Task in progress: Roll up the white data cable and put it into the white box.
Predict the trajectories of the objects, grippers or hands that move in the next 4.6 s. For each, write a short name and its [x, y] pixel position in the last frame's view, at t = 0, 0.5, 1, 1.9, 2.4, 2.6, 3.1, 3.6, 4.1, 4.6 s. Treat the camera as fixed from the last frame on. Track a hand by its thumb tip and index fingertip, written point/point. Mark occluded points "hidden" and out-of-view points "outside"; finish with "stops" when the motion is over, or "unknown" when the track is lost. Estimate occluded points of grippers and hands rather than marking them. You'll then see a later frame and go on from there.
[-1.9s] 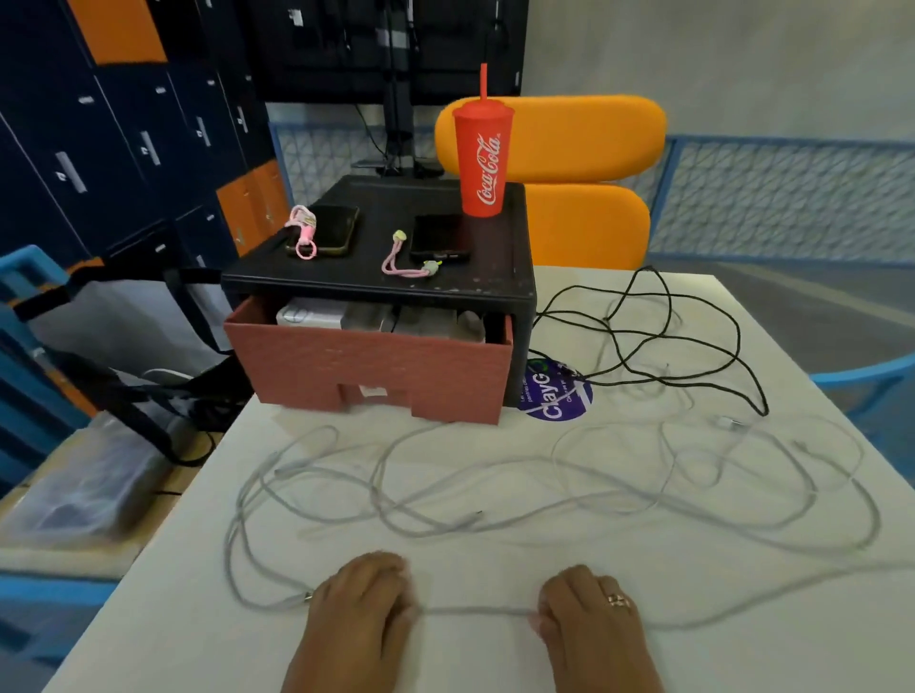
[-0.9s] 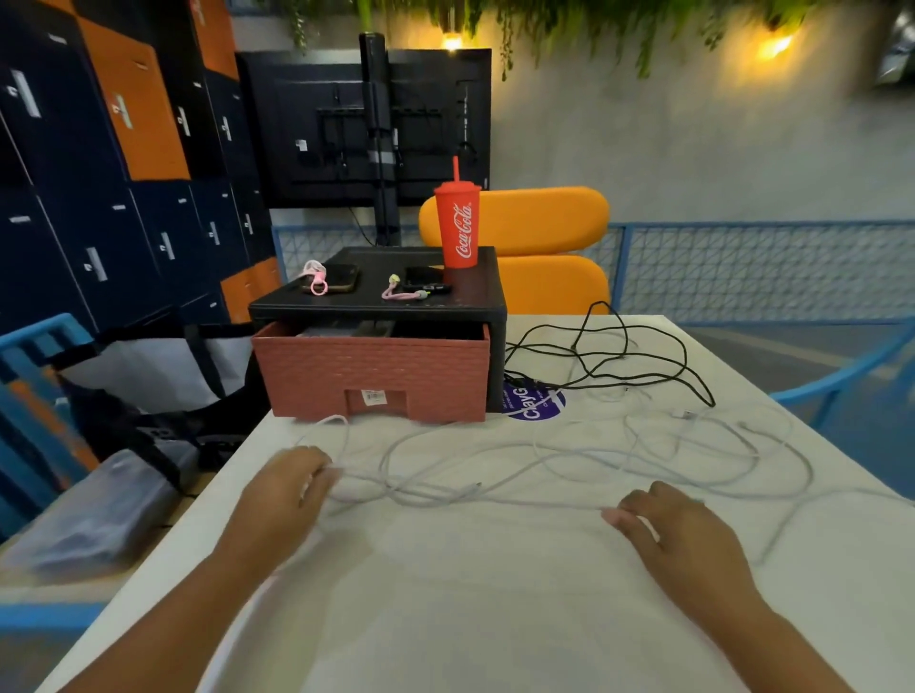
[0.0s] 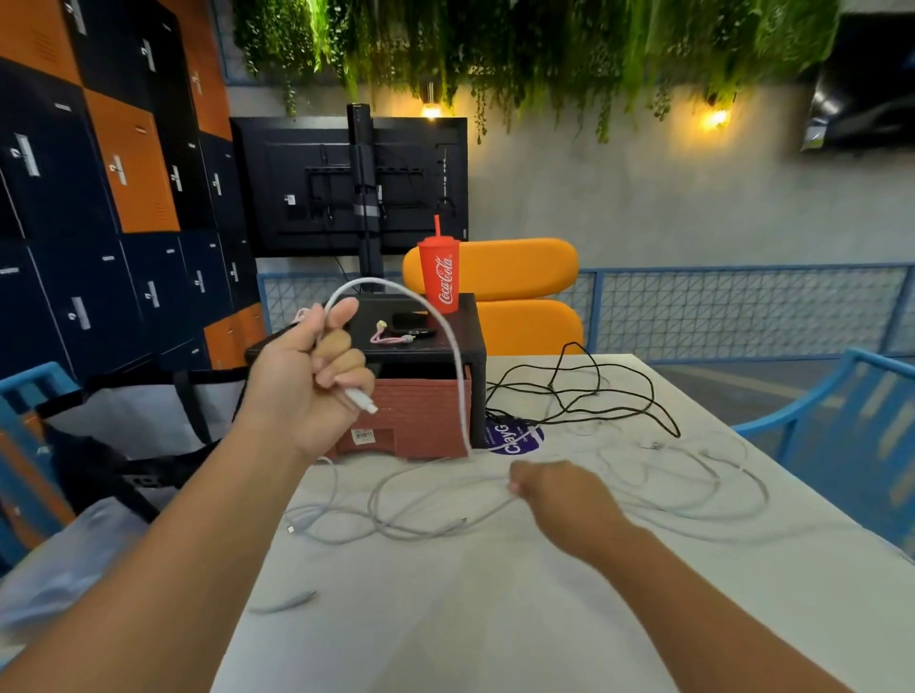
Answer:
white data cable: [457, 364] [450, 458] [503, 387] [476, 432] [470, 441] [472, 441] [490, 436] [497, 434] [479, 437] [481, 431]
left hand: [323, 303]/[352, 306] [403, 325]/[433, 323] [494, 397]/[511, 408] [458, 440]/[480, 448] [444, 445]/[457, 449] [454, 449]/[466, 453] [450, 447]/[467, 449] [479, 475]/[480, 454] [445, 445]/[455, 439] [457, 439]/[469, 433]
right hand: [523, 474]/[513, 474] [511, 524]/[533, 549] [542, 372]/[533, 375] [493, 425]/[486, 440] [484, 442]/[465, 432] [491, 441]/[475, 453] [522, 426]/[506, 438] [530, 417]/[514, 431] [513, 427]/[495, 433] [513, 426]/[498, 433]

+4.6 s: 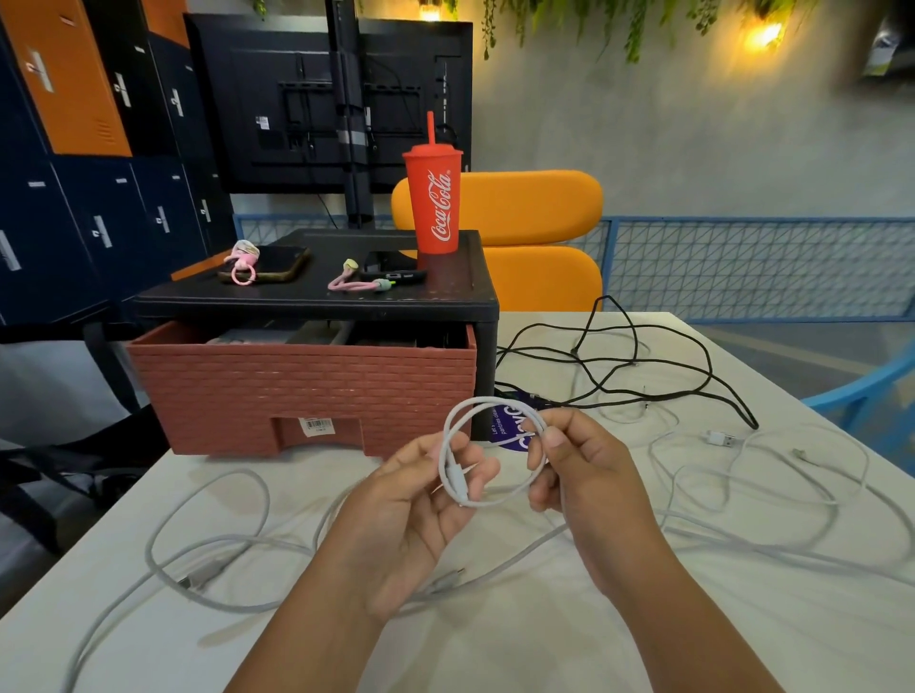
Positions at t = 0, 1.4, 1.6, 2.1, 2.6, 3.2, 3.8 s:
white data cable: [492, 436] [485, 448] [500, 463] [467, 438] [416, 486] [496, 482] [488, 467]
left hand: [452, 453]/[472, 441] [446, 443]/[474, 465] [471, 466]/[491, 494] [443, 450]/[474, 455] [377, 417]/[401, 376] [491, 466]/[502, 519] [499, 466]/[504, 469]
right hand: [542, 426]/[519, 439] [562, 416]/[565, 433] [596, 404]/[596, 425] [570, 418]/[577, 444] [454, 517]/[457, 526] [461, 488]/[473, 450] [487, 462]/[468, 439]

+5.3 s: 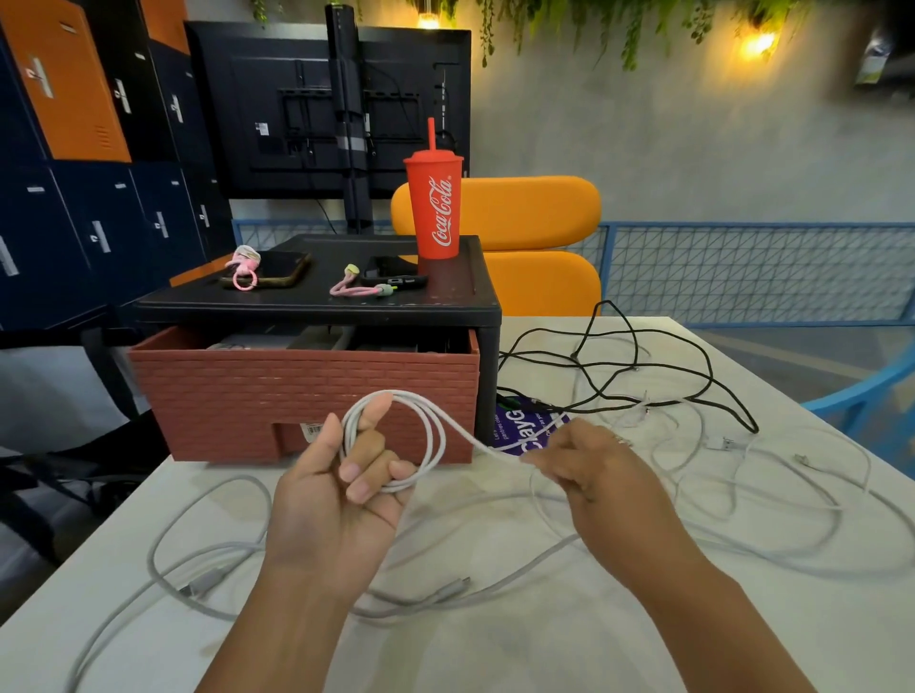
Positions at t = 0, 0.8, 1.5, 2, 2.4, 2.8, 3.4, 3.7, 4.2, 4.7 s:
white data cable: [407, 429] [426, 430] [487, 453] [482, 481] [473, 465] [456, 444] [458, 440] [402, 413] [389, 421] [424, 435]
left hand: [349, 404]/[391, 398] [445, 430]/[477, 420] [454, 440]/[487, 463] [482, 466]/[488, 474] [437, 454]/[426, 460] [402, 400]/[447, 416] [421, 405]/[395, 479] [330, 395]/[357, 444] [357, 409]/[403, 383] [465, 466]/[461, 494]
right hand: [560, 475]/[517, 460] [441, 528]/[456, 546] [510, 438]/[492, 443] [509, 441]/[519, 462] [520, 425]/[519, 443] [602, 393]/[589, 419] [610, 382]/[583, 422] [514, 451]/[497, 476] [454, 530]/[428, 516] [455, 542]/[487, 582]

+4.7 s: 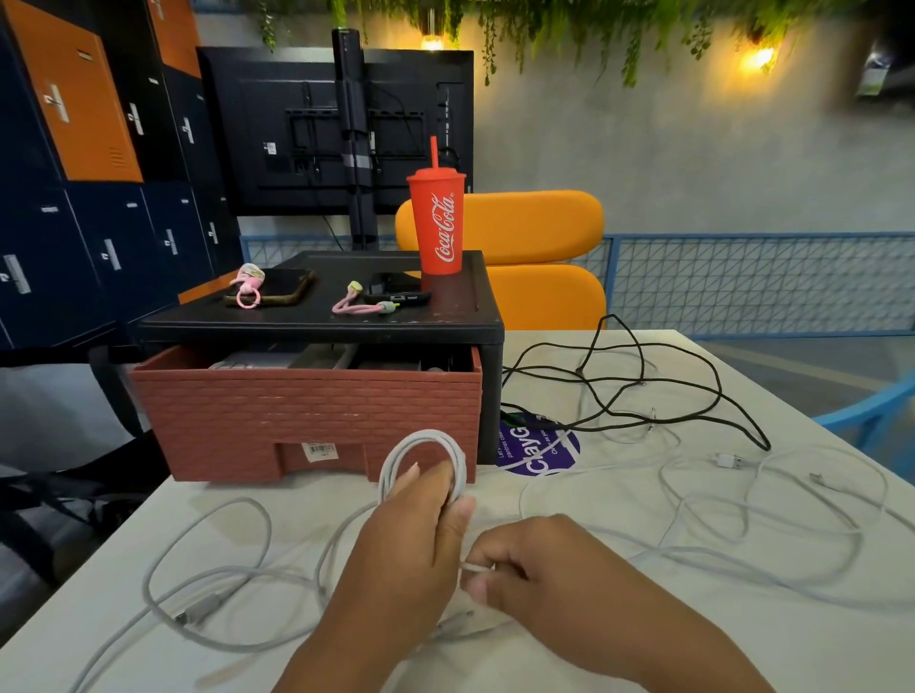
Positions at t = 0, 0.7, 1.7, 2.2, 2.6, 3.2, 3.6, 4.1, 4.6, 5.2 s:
white data cable: [425, 457] [499, 553] [499, 555] [478, 529] [464, 502] [425, 508] [450, 504] [459, 493] [483, 505] [684, 656]
left hand: [467, 489]/[463, 519] [486, 484]/[508, 536] [469, 454]/[448, 534] [443, 448]/[442, 534] [418, 439]/[420, 513] [374, 426]/[377, 513] [393, 430]/[401, 484] [454, 443]/[449, 439] [448, 456]/[459, 474] [697, 688]/[699, 608]
right hand: [457, 569]/[490, 614] [490, 497]/[496, 522] [507, 447]/[509, 492] [502, 467]/[486, 480] [453, 517]/[460, 502] [454, 532]/[440, 476] [515, 474]/[488, 451] [471, 493]/[494, 455] [500, 484]/[503, 471] [672, 564]/[655, 588]

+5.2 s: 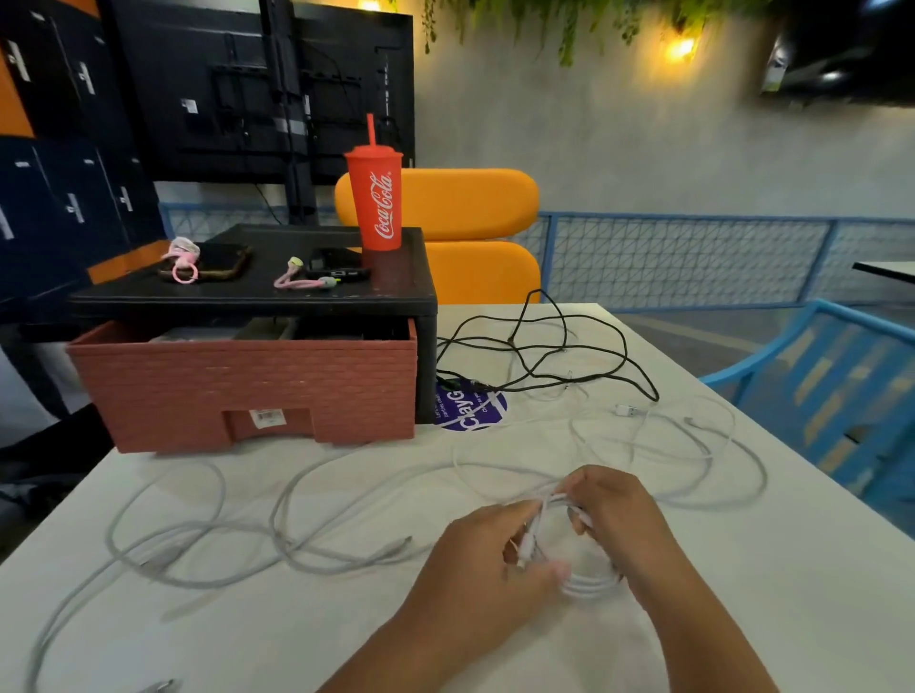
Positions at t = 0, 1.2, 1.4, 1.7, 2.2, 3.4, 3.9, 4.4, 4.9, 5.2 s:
white data cable: [569, 547] [584, 563] [583, 564] [579, 564] [564, 555] [547, 555] [576, 568] stops
left hand: [571, 562]/[579, 510] [581, 601]/[556, 512] [577, 594]/[560, 515] [578, 599]/[560, 541] [551, 550]/[541, 540] [526, 523]/[523, 527] [605, 591]/[559, 504] [609, 628]/[559, 513] [614, 633]/[558, 500] [607, 619]/[554, 497]
right hand: [568, 487]/[553, 504] [594, 500]/[578, 515] [592, 501]/[576, 508] [574, 538]/[559, 514] [571, 534]/[560, 527] [551, 568]/[546, 519] [576, 553]/[567, 541] [601, 564]/[573, 534] [601, 525]/[581, 521] [601, 513]/[582, 521]

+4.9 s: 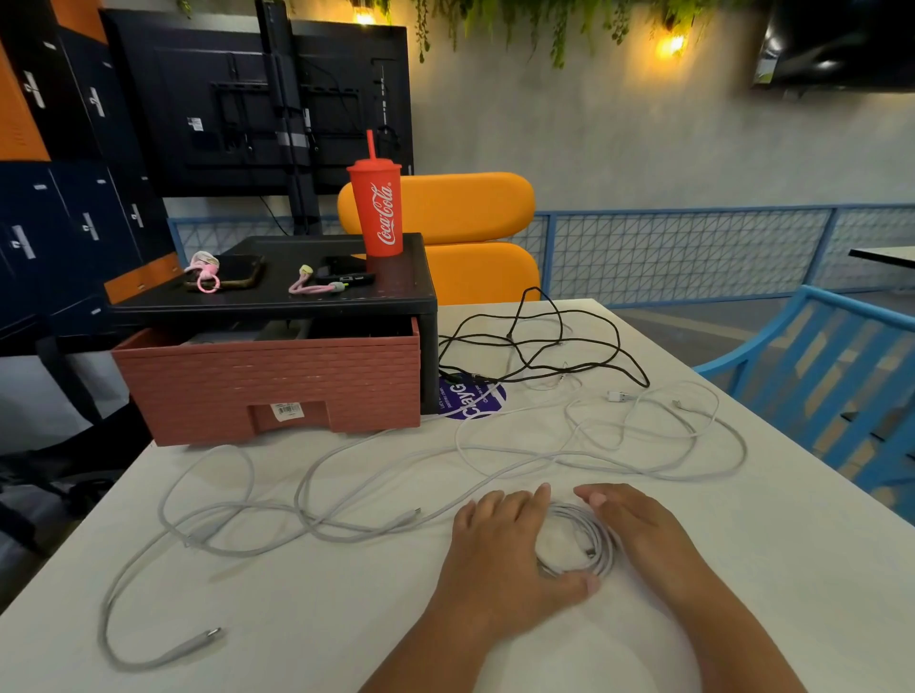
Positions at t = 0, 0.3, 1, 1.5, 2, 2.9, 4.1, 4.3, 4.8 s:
white data cable: [575, 542] [574, 542] [546, 539] stops
red-brown plastic drawer: [272, 383] [272, 383] [272, 383] [283, 378] [265, 394] [193, 470] [176, 504] stops
white cardboard box: [239, 334] [239, 334] [239, 334] [239, 334] [239, 334] [239, 334] [224, 370] [262, 294] [534, 356]
left hand: [598, 581]/[550, 475] [593, 571]/[546, 472] [429, 436]/[429, 406] [337, 343]/[337, 315] [327, 352]/[327, 364] [280, 477]/[268, 496] [240, 337]/[208, 340] [253, 265]/[221, 277] [419, 334]/[405, 295]
right hand: [589, 494]/[571, 491] [588, 483]/[571, 491] [519, 434]/[506, 410] [399, 298]/[403, 274] [388, 300]/[388, 285] [388, 299]/[391, 285] [360, 274]/[375, 248] [306, 316]/[361, 223] [622, 329]/[614, 288]

